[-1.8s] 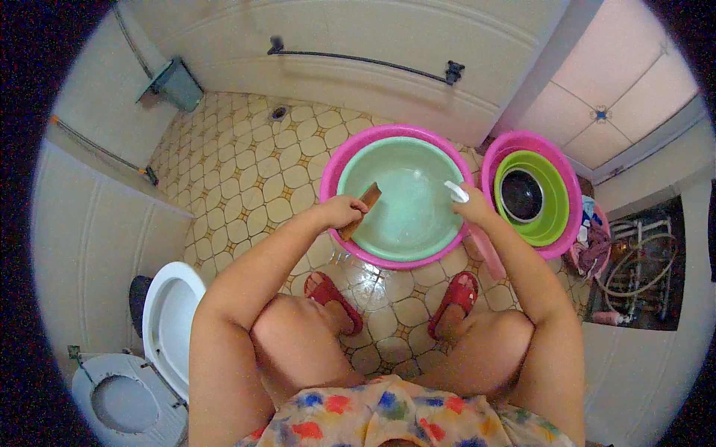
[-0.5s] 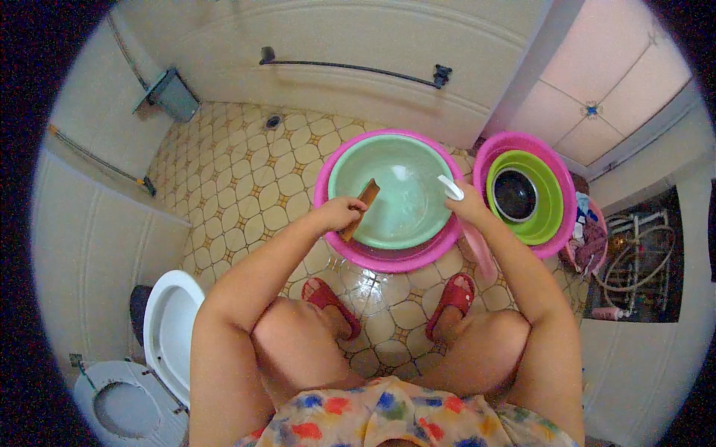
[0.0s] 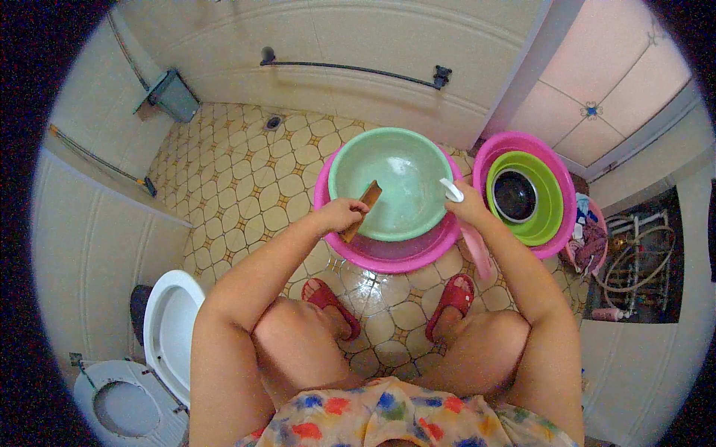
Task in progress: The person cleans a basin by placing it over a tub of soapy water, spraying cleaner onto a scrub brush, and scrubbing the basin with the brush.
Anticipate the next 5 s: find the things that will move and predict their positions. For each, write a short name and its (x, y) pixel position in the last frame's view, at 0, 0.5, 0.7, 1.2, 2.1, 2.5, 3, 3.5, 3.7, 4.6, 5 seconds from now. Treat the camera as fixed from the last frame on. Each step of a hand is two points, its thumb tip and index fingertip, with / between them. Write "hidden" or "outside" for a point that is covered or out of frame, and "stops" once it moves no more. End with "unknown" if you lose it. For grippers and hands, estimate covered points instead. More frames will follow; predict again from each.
mint green plastic basin: (392, 184) (392, 184) (390, 183) (390, 187) (399, 191) (391, 193) (387, 184) (384, 186) (388, 181) (386, 164) (386, 168)
wooden scrub brush: (361, 210) (362, 211) (363, 211) (368, 211) (406, 214) (410, 203) (420, 191) (440, 181) (433, 187) (427, 188) (421, 192)
pink spray bottle with white trigger: (472, 238) (471, 238) (471, 236) (470, 229) (505, 267) (514, 247) stops
left hand: (359, 219)/(365, 212) (360, 219)/(367, 213) (361, 219)/(368, 213) (365, 220)/(372, 213) (402, 221)/(411, 217) (407, 211)/(401, 197) (408, 197)/(410, 184) (333, 213)/(326, 202) (343, 213)/(341, 207) (349, 206)/(343, 200) (349, 216)/(349, 210)
right hand: (446, 204)/(450, 191) (446, 206)/(449, 194) (445, 204)/(449, 192) (454, 202)/(458, 187) (503, 269)/(518, 243) (512, 237)/(513, 234) (414, 184)/(411, 190) (438, 193)/(446, 183) (437, 200)/(441, 188) (431, 199)/(436, 186) (428, 204)/(427, 193)

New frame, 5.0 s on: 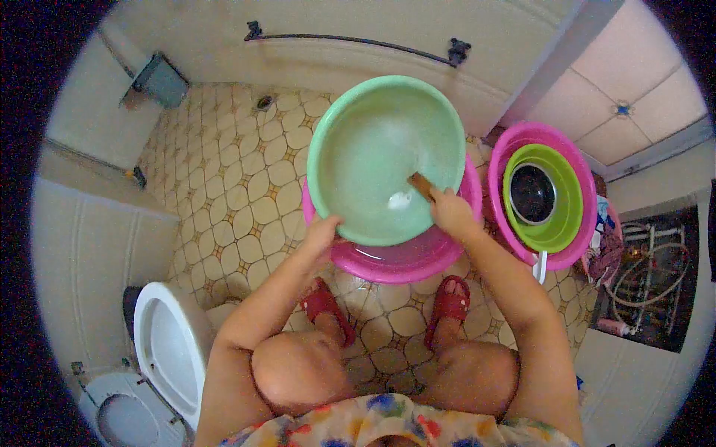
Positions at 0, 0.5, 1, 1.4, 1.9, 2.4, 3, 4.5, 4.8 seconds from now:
mint green plastic basin: (386, 161) (389, 157) (387, 149) (385, 144) (373, 135) (355, 130) (361, 130) (344, 128) (350, 129)
wooden scrub brush: (427, 191) (434, 185) (422, 198) (388, 215) (422, 182) (412, 166) (399, 177) (372, 196) (388, 184)
left hand: (340, 219)/(342, 211) (345, 219)/(339, 203) (345, 213)/(344, 200) (345, 210)/(342, 199) (340, 205)/(336, 196) (337, 190)/(339, 186) (348, 192)/(351, 192) (336, 195)/(338, 191) (337, 194)/(338, 190)
right hand: (435, 205)/(435, 192) (441, 199)/(438, 186) (429, 210)/(426, 196) (398, 229)/(392, 218) (430, 199)/(432, 183) (416, 179)/(420, 167) (401, 186)/(399, 170) (382, 208)/(377, 194) (396, 199)/(393, 186)

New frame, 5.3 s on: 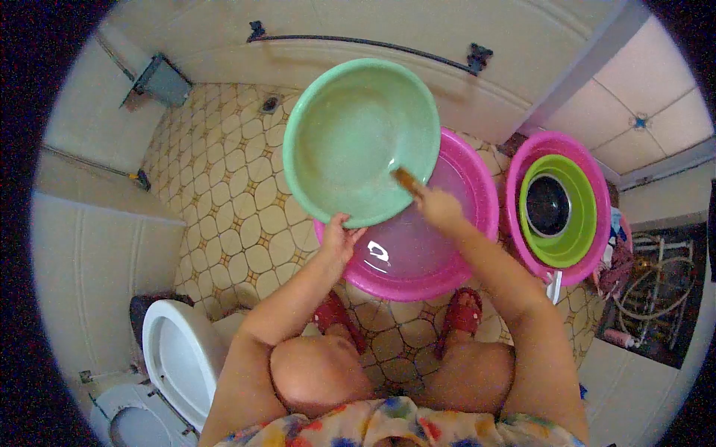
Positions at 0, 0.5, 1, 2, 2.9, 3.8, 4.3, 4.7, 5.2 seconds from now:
mint green plastic basin: (361, 143) (371, 146) (365, 148) (366, 148) (364, 143) (370, 144) (375, 152) (369, 152) (366, 152)
wooden scrub brush: (413, 187) (417, 173) (418, 179) (422, 169) (385, 203) (427, 193) (428, 177) (395, 202) (399, 196)
left hand: (347, 215)/(347, 209) (351, 217)/(351, 212) (343, 216)/(343, 211) (338, 216)/(338, 213) (354, 207)/(365, 206) (354, 213)/(354, 206) (355, 221)/(357, 214) (350, 219)/(351, 214) (349, 220)/(349, 214)
right hand: (418, 199)/(417, 183) (422, 186)/(420, 172) (423, 195)/(415, 175) (432, 182)/(431, 166) (388, 206)/(382, 204) (431, 212)/(432, 197) (435, 189)/(435, 172) (405, 206)/(401, 190) (406, 204)/(403, 190)

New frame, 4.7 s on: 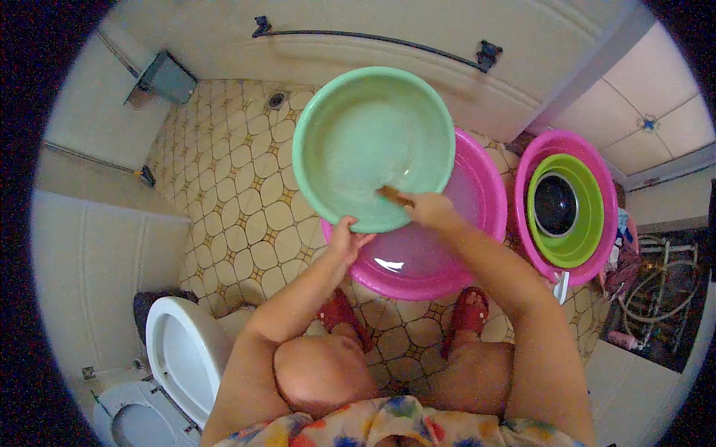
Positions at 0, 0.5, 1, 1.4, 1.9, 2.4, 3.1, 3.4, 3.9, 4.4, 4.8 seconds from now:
mint green plastic basin: (374, 150) (371, 150) (371, 152) (376, 155) (376, 150) (371, 144) (362, 137) (366, 141) (365, 141) (353, 139) (359, 144)
wooden scrub brush: (401, 200) (404, 194) (395, 204) (384, 211) (384, 217) (380, 223) (425, 192) (386, 219) (406, 205) (429, 176) (397, 211)
right hand: (410, 204)/(406, 188) (411, 203)/(408, 188) (401, 208)/(393, 195) (390, 220)/(380, 204) (394, 227)/(385, 204) (393, 239)/(388, 218) (429, 208)/(428, 184) (395, 235)/(391, 214) (415, 223)/(414, 199) (434, 204)/(435, 175) (413, 234)/(405, 206)

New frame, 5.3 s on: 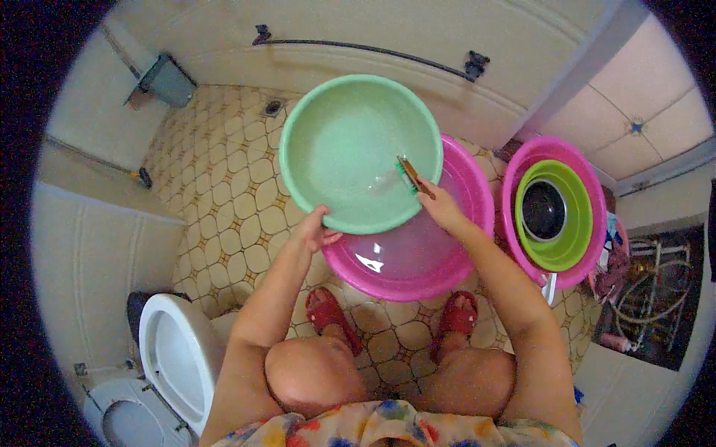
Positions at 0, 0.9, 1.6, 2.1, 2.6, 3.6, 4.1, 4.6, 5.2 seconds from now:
mint green plastic basin: (361, 154) (377, 160) (383, 164) (378, 158) (374, 156) (360, 142) (364, 145) stops
wooden scrub brush: (417, 180) (420, 194) (412, 202) (402, 205) (405, 212) (406, 203) (418, 194) (413, 193) (425, 183)
left hand: (331, 208)/(332, 209) (355, 221)/(353, 217) (354, 227)/(353, 216) (353, 222)/(350, 214) (350, 222)/(347, 214) (344, 213)/(341, 203) (344, 213)/(339, 204) stops
right hand: (420, 194)/(418, 176) (422, 205)/(424, 188) (418, 213)/(412, 196) (408, 218)/(404, 202) (411, 227)/(407, 209) (417, 221)/(408, 197) (429, 213)/(423, 190) (422, 214)/(419, 194) (434, 201)/(429, 177)

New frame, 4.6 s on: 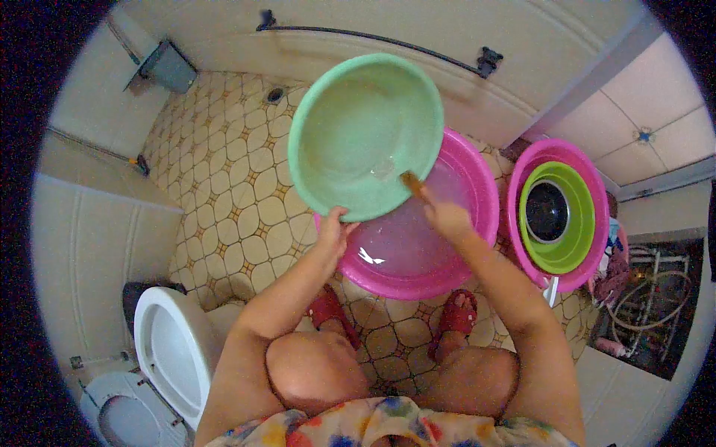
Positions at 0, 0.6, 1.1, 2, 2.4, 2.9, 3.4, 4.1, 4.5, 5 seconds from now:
mint green plastic basin: (366, 137) (365, 142) (367, 142) (370, 143) (376, 147) (384, 151) (359, 132) (351, 137) (356, 133) (380, 152)
wooden scrub brush: (418, 190) (430, 180) (405, 199) (381, 201) (391, 203) (426, 179) (386, 215) (384, 216) (416, 187) (440, 177)
right hand: (427, 212)/(425, 191) (439, 199)/(435, 174) (410, 211)/(407, 194) (386, 213)/(377, 193) (394, 216)/(387, 200) (436, 195)/(432, 177) (397, 234)/(393, 212) (402, 239)/(393, 212) (424, 208)/(421, 184) (446, 194)/(448, 173)

